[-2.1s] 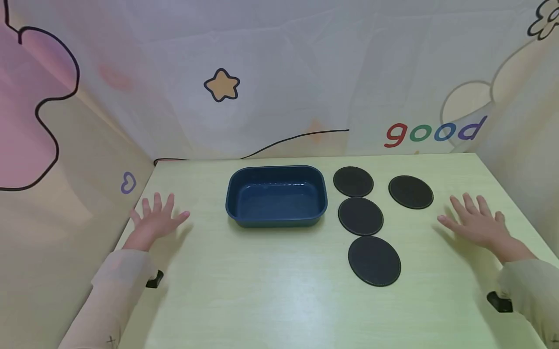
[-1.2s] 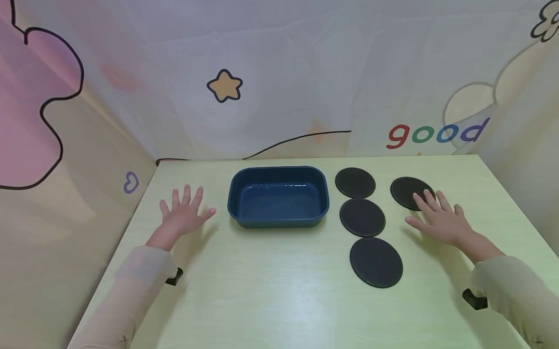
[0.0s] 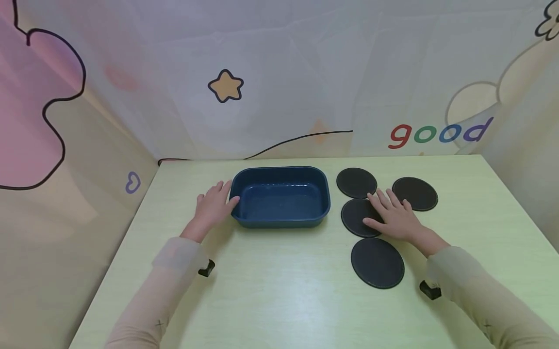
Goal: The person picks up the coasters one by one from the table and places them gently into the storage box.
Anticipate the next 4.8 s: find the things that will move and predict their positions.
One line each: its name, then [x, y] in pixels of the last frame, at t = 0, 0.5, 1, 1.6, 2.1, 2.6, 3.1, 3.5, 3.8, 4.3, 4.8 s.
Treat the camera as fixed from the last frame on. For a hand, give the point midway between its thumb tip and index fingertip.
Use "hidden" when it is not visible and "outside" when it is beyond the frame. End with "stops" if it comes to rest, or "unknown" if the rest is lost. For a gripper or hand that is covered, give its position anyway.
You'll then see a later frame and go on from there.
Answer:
round black coaster: [363, 218] [363, 218] [363, 218] [364, 218] [364, 219] [367, 217] [366, 207] [350, 193] [326, 189] [298, 191] [284, 193]
right hand: [364, 206] [360, 204] [361, 204] [362, 204] [362, 204] [368, 199] [371, 189] [360, 178] [339, 176] [312, 179] [299, 182]

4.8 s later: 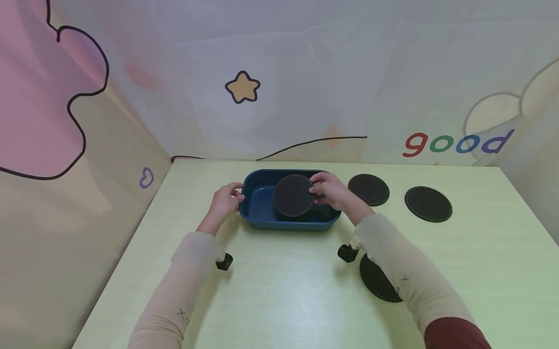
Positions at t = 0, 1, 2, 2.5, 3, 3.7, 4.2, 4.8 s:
round black coaster: [384, 276] [384, 276] [384, 276] [384, 276] [384, 276] [389, 275] [394, 272] [375, 248]
right hand: [310, 185] [314, 189] [360, 220] [373, 235] [374, 248] [379, 249] [389, 240] [378, 222]

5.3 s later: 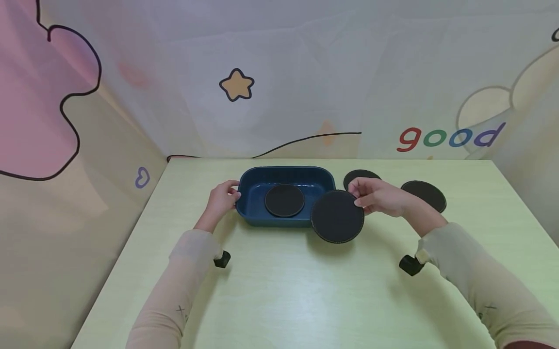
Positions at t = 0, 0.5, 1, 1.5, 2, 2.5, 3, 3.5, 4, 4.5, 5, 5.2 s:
round black coaster: [337, 216] [308, 198] [290, 194] [285, 194] [284, 197] stops
right hand: [350, 197] [325, 185] [308, 183] [304, 186] [301, 188] [307, 184] [316, 173] [335, 169] [349, 172] [355, 172] [359, 178] [361, 181]

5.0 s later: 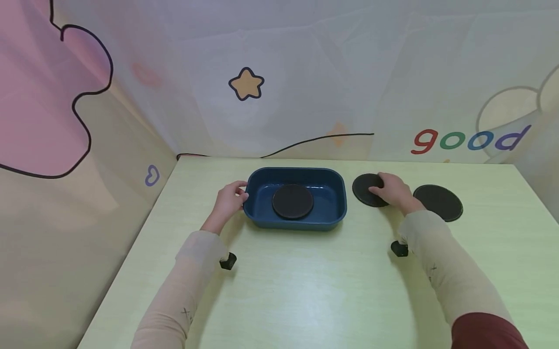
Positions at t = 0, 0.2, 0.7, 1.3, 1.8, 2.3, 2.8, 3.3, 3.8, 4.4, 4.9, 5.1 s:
round black coaster: [374, 190] [373, 194] [370, 207] [370, 213] [371, 212] [373, 211] [379, 197] [364, 183] [334, 183] [307, 186] [295, 191] [292, 194]
right hand: [370, 180] [372, 184] [370, 196] [372, 202] [376, 199] [381, 194] [389, 182] [378, 172] [350, 173] [324, 177] [311, 182] [309, 185]

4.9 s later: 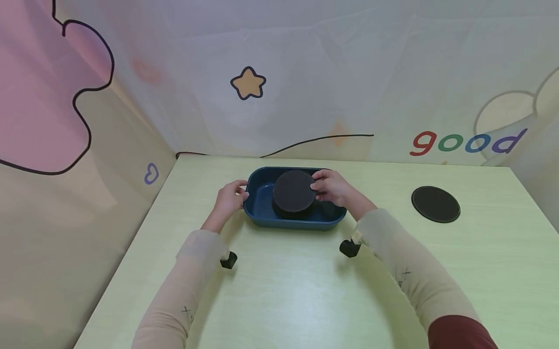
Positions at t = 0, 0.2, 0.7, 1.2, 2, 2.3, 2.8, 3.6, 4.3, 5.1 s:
round black coaster: [436, 205] [436, 205] [436, 205] [436, 205] [436, 205] [436, 205] [436, 205] [436, 205] [437, 203] [426, 211]
right hand: [312, 182] [309, 185] [309, 188] [314, 183] [345, 173] [362, 171] [390, 173] [415, 184] [425, 191] [425, 202]

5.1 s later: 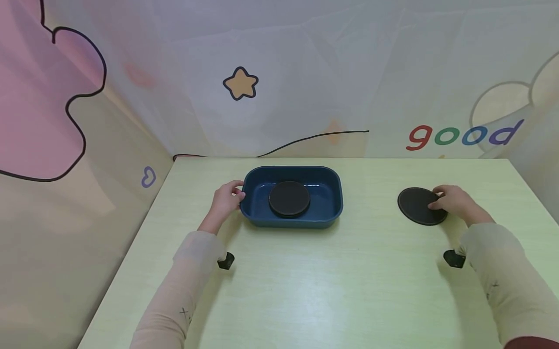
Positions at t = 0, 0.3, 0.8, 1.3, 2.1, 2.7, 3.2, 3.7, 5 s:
round black coaster: [423, 207] [422, 209] [419, 215] [416, 212] [407, 199] [377, 183] [353, 179] [328, 182] [289, 192]
right hand: [422, 197] [422, 200] [422, 206] [420, 199] [413, 184] [389, 171] [365, 168] [342, 170] [305, 181]

